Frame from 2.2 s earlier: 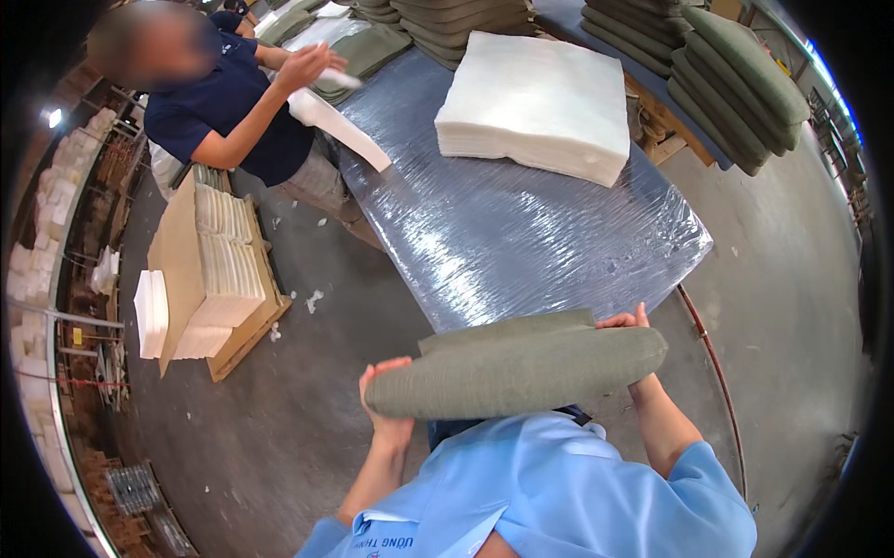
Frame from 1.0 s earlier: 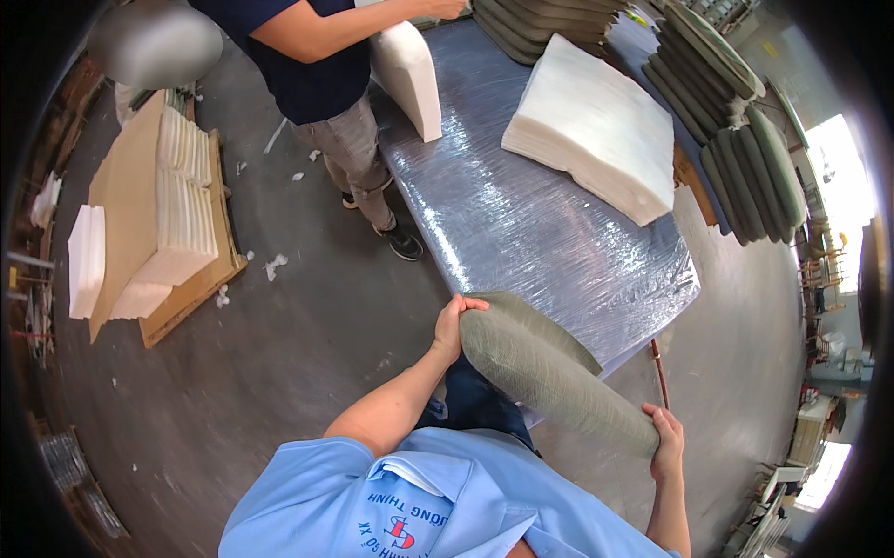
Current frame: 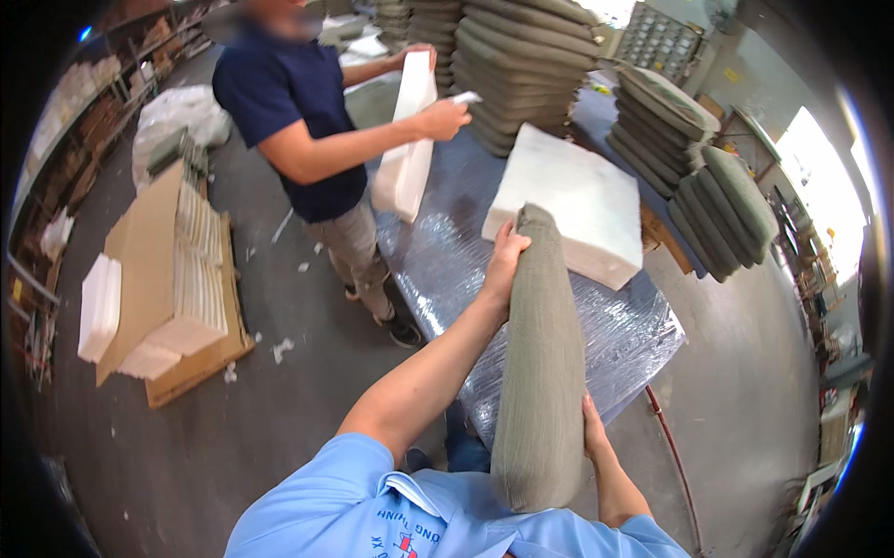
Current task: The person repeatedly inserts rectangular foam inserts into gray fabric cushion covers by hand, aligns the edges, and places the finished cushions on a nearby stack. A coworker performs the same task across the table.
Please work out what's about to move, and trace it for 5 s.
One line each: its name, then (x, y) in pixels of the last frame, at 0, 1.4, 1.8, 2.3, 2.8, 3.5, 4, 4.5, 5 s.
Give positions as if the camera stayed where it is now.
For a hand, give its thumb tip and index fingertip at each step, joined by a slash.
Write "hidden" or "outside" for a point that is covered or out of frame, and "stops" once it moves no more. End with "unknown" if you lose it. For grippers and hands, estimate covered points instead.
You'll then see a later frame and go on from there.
gray-green fabric cushion: (541, 365) (559, 349) (562, 350) (557, 348) (557, 344) (549, 352) (494, 389) (549, 366) (546, 361)
left hand: (524, 237)/(510, 221) (590, 227)/(593, 254) (581, 234)/(590, 233) (578, 193)/(580, 210) (591, 192)/(589, 217) (589, 240)/(580, 228) (394, 315)/(395, 310) (434, 362)/(434, 357) (499, 267)/(492, 259)
right hand: (584, 395)/(576, 389) (612, 216)/(606, 248) (621, 230)/(610, 247) (594, 240)/(579, 246) (604, 237)/(591, 240) (575, 202)/(577, 229) (616, 399)/(583, 399) (655, 321)/(653, 302) (512, 456)/(571, 420)

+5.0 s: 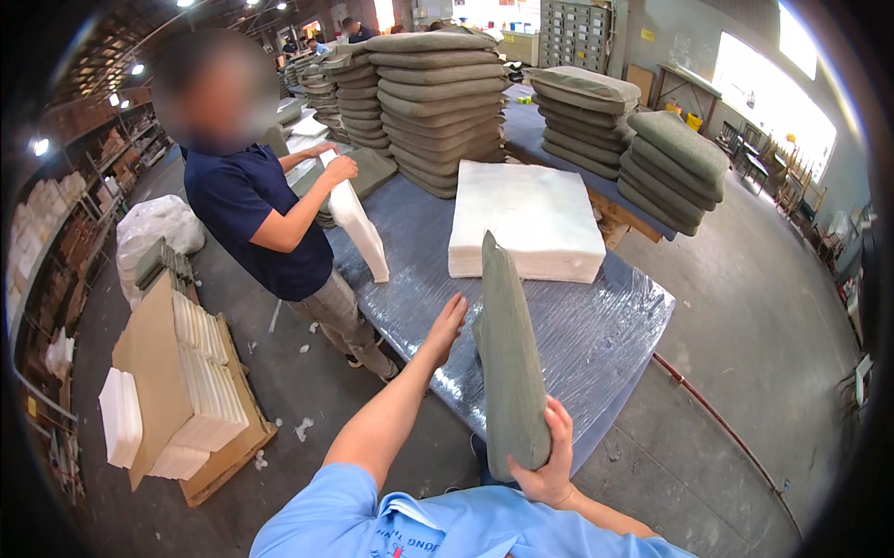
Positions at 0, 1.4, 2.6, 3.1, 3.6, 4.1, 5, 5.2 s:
gray-green fabric cushion: (511, 363) (508, 375) (493, 369) (500, 340) (494, 343) (498, 342) (478, 345) (476, 352)
left hand: (462, 297)/(458, 293) (472, 217)/(478, 222) (497, 263)/(490, 272) (471, 249)/(478, 250) (477, 227)/(474, 235) (513, 242)/(487, 239) (466, 256)/(467, 260) (458, 255)/(461, 261)
right hand: (510, 456)/(549, 408) (502, 243)/(497, 258) (481, 217)/(488, 226) (499, 240)/(490, 256) (493, 252)/(487, 268) (501, 238)/(494, 254) (537, 373)/(541, 379) (525, 427)/(514, 438)

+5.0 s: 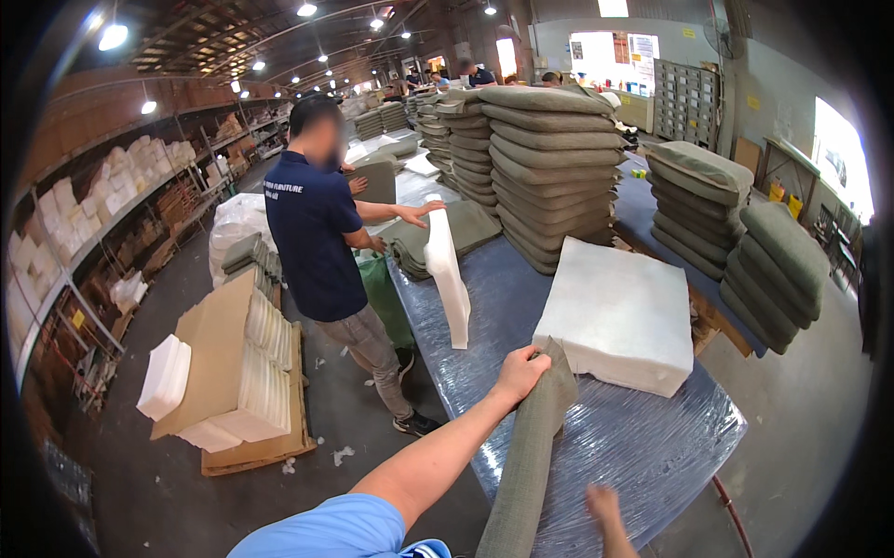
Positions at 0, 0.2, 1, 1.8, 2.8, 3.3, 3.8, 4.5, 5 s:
gray-green fabric cushion: (529, 453) (529, 451) (589, 521) (588, 546) outside (572, 551) outside (573, 542) (554, 543)
left hand: (545, 359)/(546, 361) (537, 355)/(539, 360) (477, 494)/(490, 490) (505, 532)/(508, 529) (481, 554)/(495, 545) (501, 553)/(502, 549) outside (524, 556)/(524, 540) (522, 551)/(519, 545)
right hand: (583, 485)/(585, 490) (552, 529)/(539, 535) (734, 520)/(725, 525) (701, 530)/(709, 520) outside/(657, 537) outside/(613, 539) outside (485, 550)/(488, 535) (493, 545)/(509, 533)

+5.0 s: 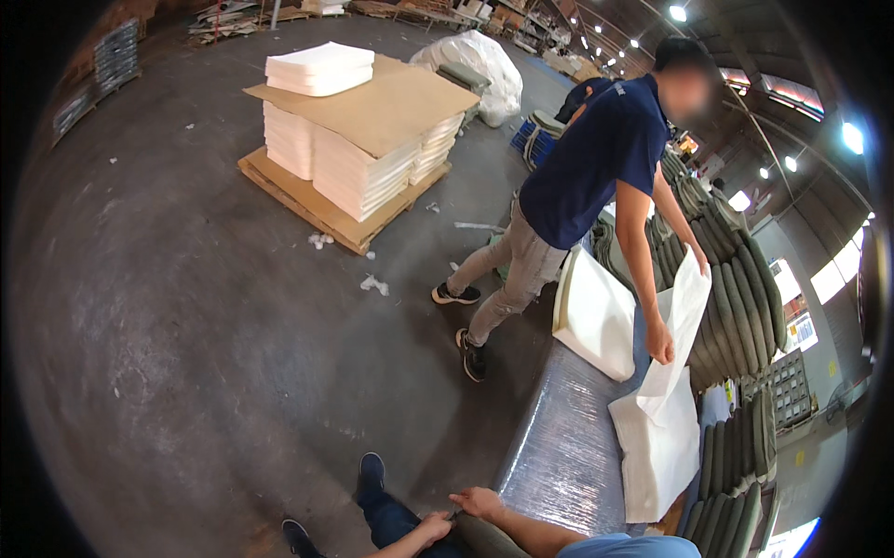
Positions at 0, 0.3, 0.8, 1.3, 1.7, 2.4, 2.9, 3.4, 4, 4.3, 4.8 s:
gray-green fabric cushion: (485, 540) (488, 544) (483, 546) (482, 553) outside outside outside outside outside outside outside
left hand: (455, 523)/(449, 513) (443, 526)/(450, 517) (441, 519)/(446, 513) (433, 511)/(440, 506) (427, 500)/(432, 503) (422, 497)/(428, 506) (462, 509)/(455, 516) (453, 517)/(451, 523) (429, 523)/(423, 527) (436, 554)/(433, 547) outside/(459, 545)
right hand: (448, 497)/(458, 498) (433, 497)/(442, 503) (433, 489)/(445, 496) (431, 490)/(448, 500) (427, 501)/(435, 503) (433, 496)/(438, 498) (435, 489)/(440, 495) outside outside outside unknown

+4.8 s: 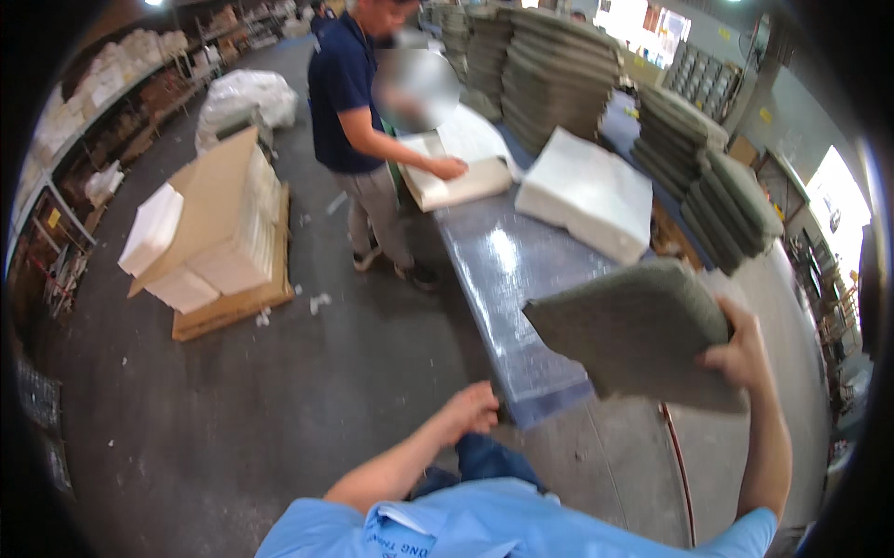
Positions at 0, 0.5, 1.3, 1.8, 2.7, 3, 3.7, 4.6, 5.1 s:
gray-green fabric cushion: (643, 335) (596, 350) (576, 386) (562, 377) (550, 420) (534, 407) (555, 408) (552, 421) (527, 431)
left hand: (494, 400)/(492, 389) (487, 346)/(514, 363) (481, 365)/(486, 368) (485, 383)/(488, 379) (473, 379)/(478, 386) (491, 356)/(505, 364) (482, 361)/(491, 372) (480, 355)/(468, 349) (499, 354)/(496, 349)
right hand: (706, 363)/(702, 304) (676, 345)/(657, 296) (577, 325)/(560, 317) (465, 365)/(477, 364) (466, 370)/(465, 365) (458, 362)/(458, 361) (631, 359)/(625, 385) (627, 372)/(620, 380) (553, 350)/(548, 335)

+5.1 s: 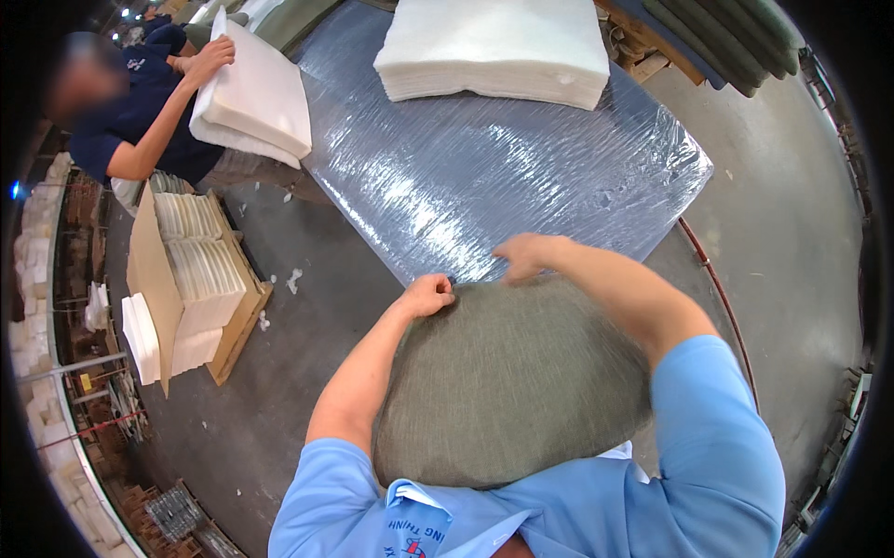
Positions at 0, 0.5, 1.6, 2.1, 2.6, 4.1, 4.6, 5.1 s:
gray-green fabric cushion: (510, 384) (513, 389) (526, 385) (532, 384) (525, 372) (472, 232) (472, 241) (456, 238)
left hand: (450, 300)/(446, 293) (473, 297)/(468, 295) (476, 280)/(467, 283) (458, 306)/(443, 306) (430, 348)/(398, 343) (458, 254)/(422, 183) (476, 268)/(431, 189) (402, 70)/(403, 71)
right hand: (508, 286)/(502, 256) (503, 299)/(505, 287) (498, 287)/(506, 280) (526, 276)/(531, 266) (572, 281)/(593, 272) (497, 214)/(490, 166) (506, 188)/(503, 163) (459, 48)/(447, 80)

